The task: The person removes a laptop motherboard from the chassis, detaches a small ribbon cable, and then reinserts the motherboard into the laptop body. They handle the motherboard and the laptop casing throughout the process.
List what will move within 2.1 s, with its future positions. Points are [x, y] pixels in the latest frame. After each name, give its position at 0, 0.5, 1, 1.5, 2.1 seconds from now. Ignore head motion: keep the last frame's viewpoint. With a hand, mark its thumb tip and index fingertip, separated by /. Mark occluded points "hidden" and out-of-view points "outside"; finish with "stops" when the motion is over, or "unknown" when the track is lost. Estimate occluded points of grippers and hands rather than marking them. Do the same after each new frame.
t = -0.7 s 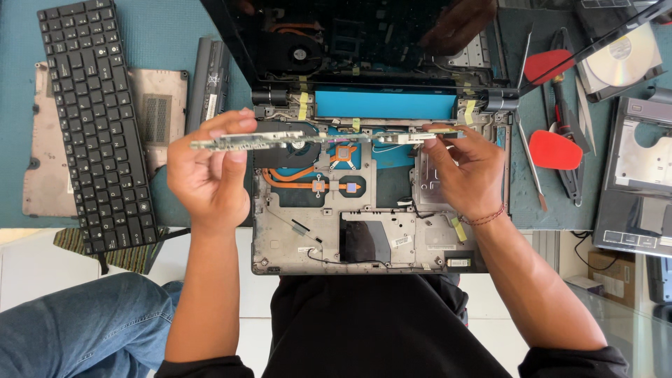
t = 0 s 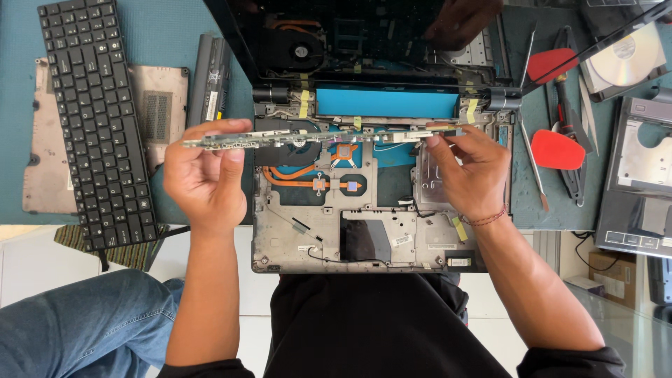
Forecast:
green laptop motherboard: [328, 138] [330, 173] [334, 198] [331, 203] [333, 206]
left hand: [239, 146]/[218, 133] [247, 175]/[234, 174] [253, 216]/[249, 221] [251, 222]/[254, 231] [254, 228]/[253, 222]
right hand: [433, 137]/[433, 137] [429, 157]/[429, 146] [432, 168]/[424, 158] [426, 181]/[415, 170] [420, 226]/[409, 188]

